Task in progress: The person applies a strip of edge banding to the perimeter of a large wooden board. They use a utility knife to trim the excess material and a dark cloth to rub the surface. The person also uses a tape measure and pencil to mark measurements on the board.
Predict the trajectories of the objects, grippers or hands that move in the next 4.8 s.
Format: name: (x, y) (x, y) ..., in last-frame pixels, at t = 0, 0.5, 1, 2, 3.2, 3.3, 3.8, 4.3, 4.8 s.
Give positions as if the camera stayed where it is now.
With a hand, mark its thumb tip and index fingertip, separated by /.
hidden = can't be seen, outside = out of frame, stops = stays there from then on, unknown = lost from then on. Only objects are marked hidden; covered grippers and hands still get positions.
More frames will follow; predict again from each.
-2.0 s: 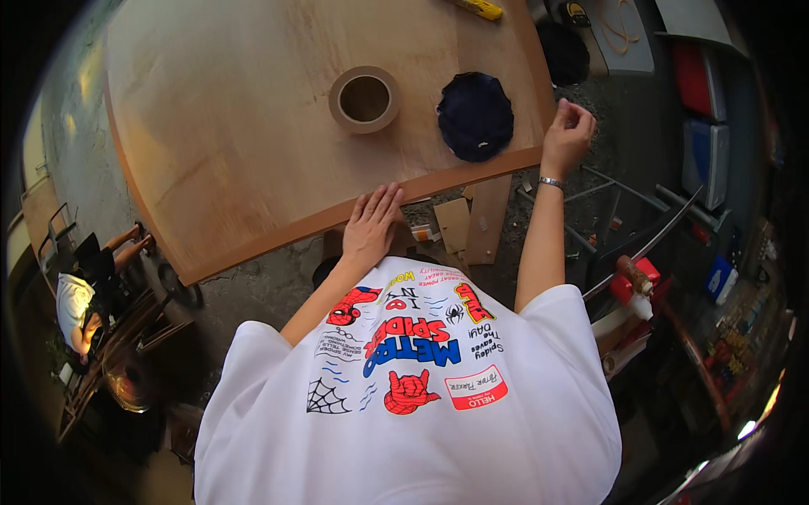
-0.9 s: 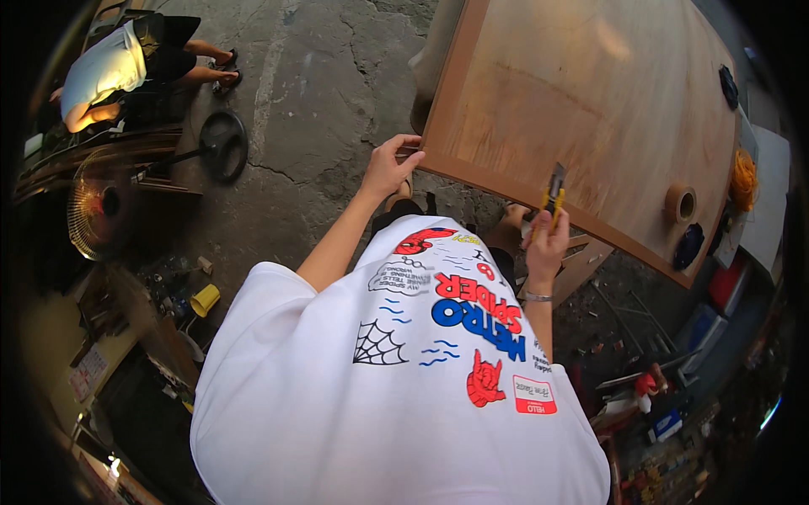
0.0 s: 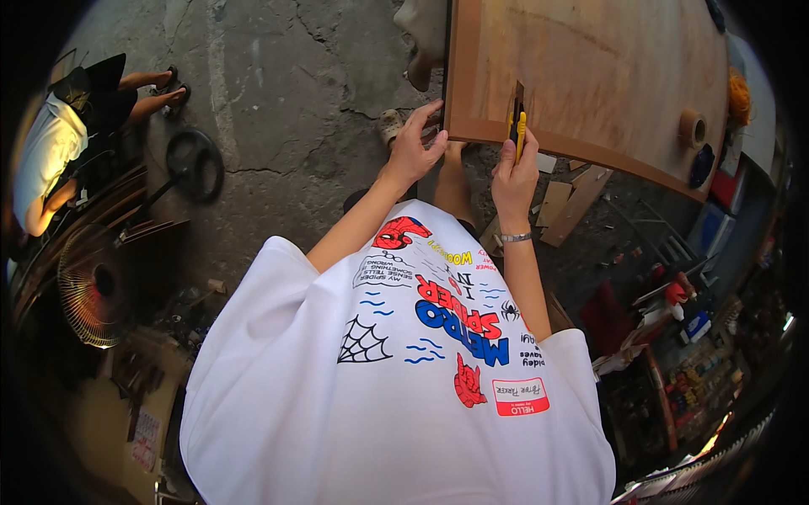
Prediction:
yellow utility knife: (517, 124) (523, 120) (545, 81) (545, 81) (545, 81) (545, 81) (545, 81) (542, 68) (571, 61)
left hand: (446, 131)/(439, 104) (445, 129)/(437, 102) (449, 124)/(434, 101) (443, 106)/(438, 109) (446, 117)/(433, 110) (442, 112)/(429, 110) (403, 107)/(398, 105) (506, 68)/(473, 53) (525, 70)/(506, 51)
right hand: (509, 141)/(516, 131) (511, 127)/(531, 113) (457, 129)/(466, 142) (451, 109)/(478, 121) (482, 129)/(467, 143) (497, 122)/(486, 133) (639, 169)/(626, 175) (608, 148)/(596, 150) (670, 172)/(667, 187)

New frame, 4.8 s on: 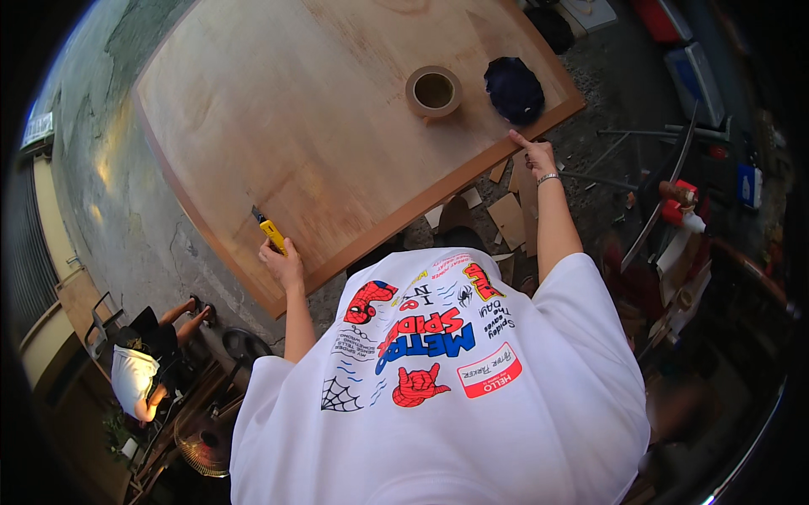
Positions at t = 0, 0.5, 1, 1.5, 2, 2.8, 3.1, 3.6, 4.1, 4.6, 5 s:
yellow utility knife: (271, 232) (378, 184) (568, 95) (614, 132) (598, 132) (588, 119) (586, 121) (609, 125) (585, 89) (592, 97) (587, 106)
dark navy cloth pad: (514, 90) (501, 87) (530, 64) stops
left hand: (286, 238)/(270, 239) (379, 204)/(360, 200) (555, 132)/(550, 116) (566, 102)/(566, 100) (565, 101)/(564, 100) (562, 106)/(558, 98) (563, 103)/(560, 97) (565, 98)/(564, 93) (557, 90)/(551, 78) (569, 95)/(563, 81) (555, 90)/(562, 77)
right hand: (511, 131)/(526, 146) (491, 101)/(501, 78) (558, 101)/(542, 97) (609, 141)/(607, 137) (591, 146)/(592, 130) (584, 133)/(585, 122) (582, 136)/(585, 124) (598, 128)/(603, 126) (570, 103)/(579, 96) (575, 102)/(584, 100) (570, 107)/(586, 109)

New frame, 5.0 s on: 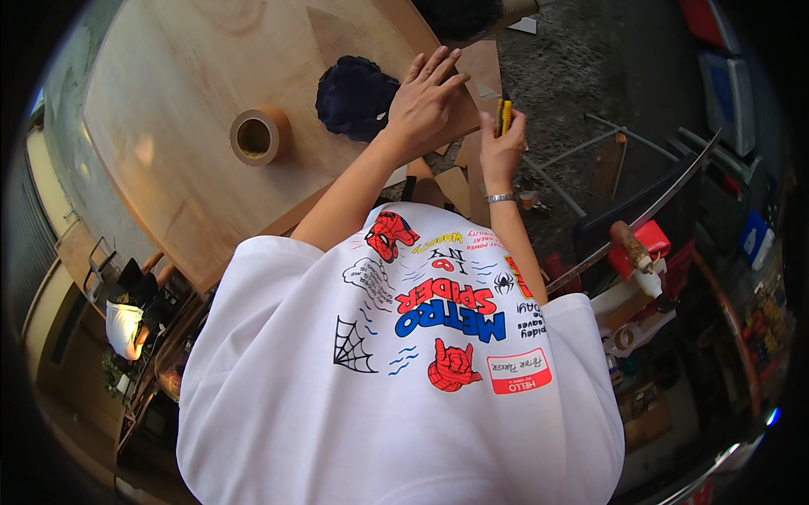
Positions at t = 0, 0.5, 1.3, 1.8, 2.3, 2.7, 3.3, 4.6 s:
yellow utility knife: (504, 116) (497, 105) (385, 62) (496, 3) outside outside outside hidden
dark navy cloth pad: (355, 97) (355, 97) (349, 103) (453, 8) outside outside outside hidden
roll of brown tape: (259, 136) (259, 136) (259, 136) (256, 132) (293, 70) outside outside hidden
black and yellow tape measure: hidden hidden outside outside outside outside (536, 99) (417, 281)
left hand: (451, 94)/(467, 75) (448, 151)/(440, 109) (305, 230)/(281, 211) (269, 154)/(268, 133) (313, 118)/(295, 105) outside (488, 24)/(504, 47) (428, 261)/(423, 256)
right hand: (480, 114)/(512, 115) (461, 107)/(499, 100) (393, 75)/(404, 50) (461, 3)/(487, 6) outside outside (499, 93)/(556, 87) (439, 349)/(441, 346)

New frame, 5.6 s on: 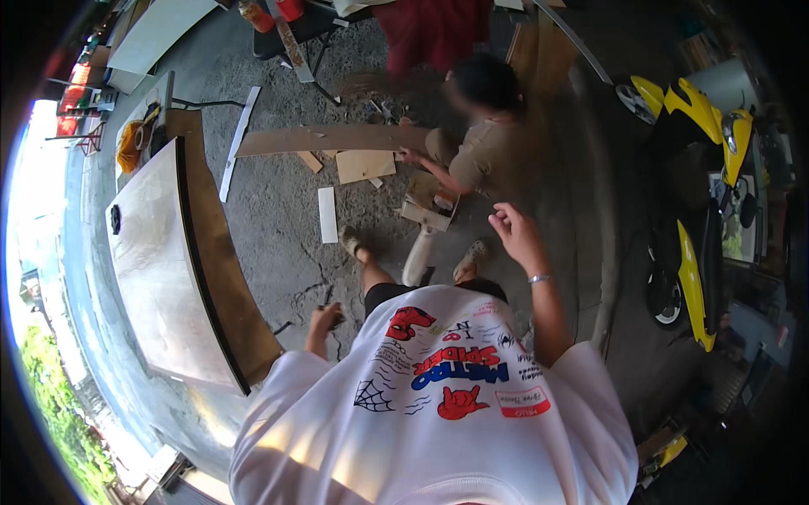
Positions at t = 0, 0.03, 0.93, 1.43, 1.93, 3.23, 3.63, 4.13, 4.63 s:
black and yellow tape measure: (332, 317) (340, 323) (464, 352) (535, 368) (530, 362) (290, 345) (198, 322) (171, 327) (200, 332)
yellow pencil: hidden hidden hidden hidden outside (292, 307) (209, 285) (166, 112) (127, 126)
left hand: (336, 304)/(331, 310) (346, 310)/(342, 317) (457, 342)/(449, 345) (531, 357)/(521, 366) (529, 354)/(522, 362) (304, 332)/(292, 334) (209, 304)/(206, 321) (195, 314)/(196, 335) (204, 322)/(204, 343)
right hand: (483, 216)/(490, 208) (493, 217)/(499, 210) (540, 14)/(539, 13) outside outside (298, 334)/(295, 322) (206, 301)/(206, 297) (158, 125)/(159, 121) (122, 134)/(129, 132)

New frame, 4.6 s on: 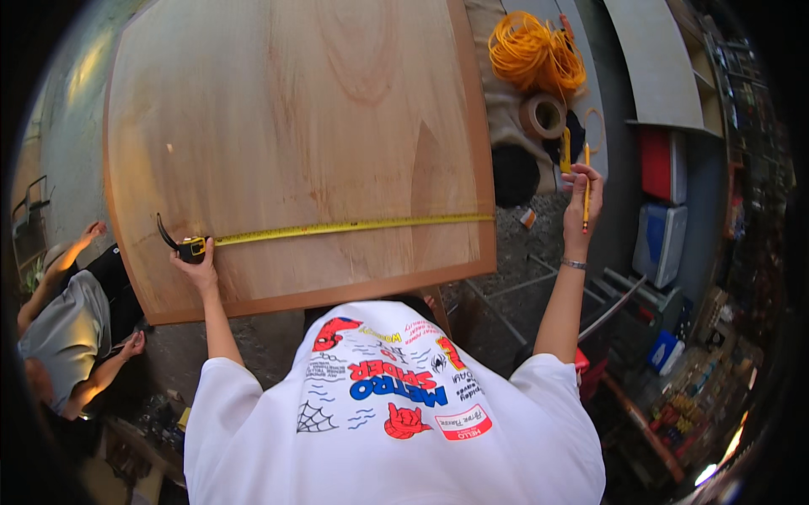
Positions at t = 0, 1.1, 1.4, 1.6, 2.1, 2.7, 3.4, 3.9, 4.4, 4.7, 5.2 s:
black and yellow tape measure: (192, 250) (184, 266) (182, 267) (178, 262) (175, 258) (175, 260) (176, 261) (210, 246) (291, 121) (229, 79) (269, 51)
yellow pencil: (587, 187) (528, 30) (513, 179) (495, 215) (517, 222) (515, 222) (514, 223) (508, 217) (515, 120) (468, 24) (555, 18)
crumpled blue-grey rag: (485, 327) (485, 327) (485, 327) (485, 327) (485, 327) (485, 327) (485, 327) (485, 327) (485, 327) outside (514, 3)
left hand: (207, 241)/(179, 245) (198, 255)/(178, 253) (196, 255)/(177, 255) (194, 249)/(175, 251) (193, 247)/(175, 251) (192, 248)/(175, 252) (194, 249)/(175, 252) (198, 251)/(178, 251) (285, 135)/(260, 139) (255, 66)/(229, 84) (299, 42)/(263, 52)
right hand: (582, 172)/(574, 160) (526, 14)/(534, 11) (514, 170)/(505, 148) (486, 193)/(483, 182) (485, 205)/(480, 205) (482, 206)/(478, 207) (483, 206)/(477, 207) (490, 197)/(493, 183) (496, 91)/(497, 86) (470, 6)/(477, 7) outside

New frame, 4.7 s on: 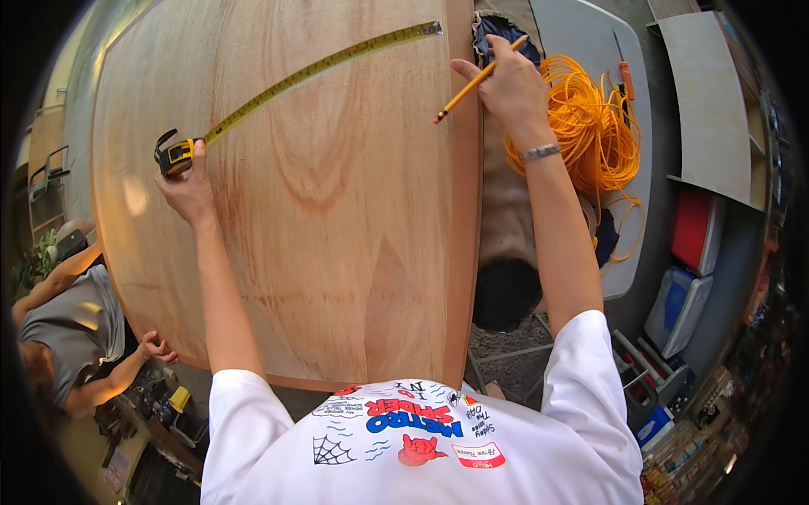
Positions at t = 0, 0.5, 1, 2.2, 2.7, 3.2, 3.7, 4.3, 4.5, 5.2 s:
black and yellow tape measure: (177, 157) (213, 122) (215, 123) (218, 123) (217, 123) (232, 0) hidden hidden hidden (274, 182)
yellow pencil: (480, 78) (614, 86) (498, 112) (506, 102) (495, 116) (493, 106) hidden hidden hidden (572, 335)
crumpled blue-grey rag: (503, 38) (563, 50) stops
left hand: (202, 140)/(182, 157) (247, 107)/(209, 120) (245, 112)/(208, 123) (247, 113)/(208, 122) (246, 112)/(207, 120) outside/(211, 8) outside/(218, 4) outside/(217, 6) outside/(214, 7) (287, 201)/(270, 152)
right hand: (485, 50)/(498, 49) (606, 47)/(605, 48) (453, 79)/(446, 77) (460, 89)/(451, 96) (463, 73)/(458, 67) (456, 68)/(455, 57) outside outside outside (580, 286)/(555, 277)

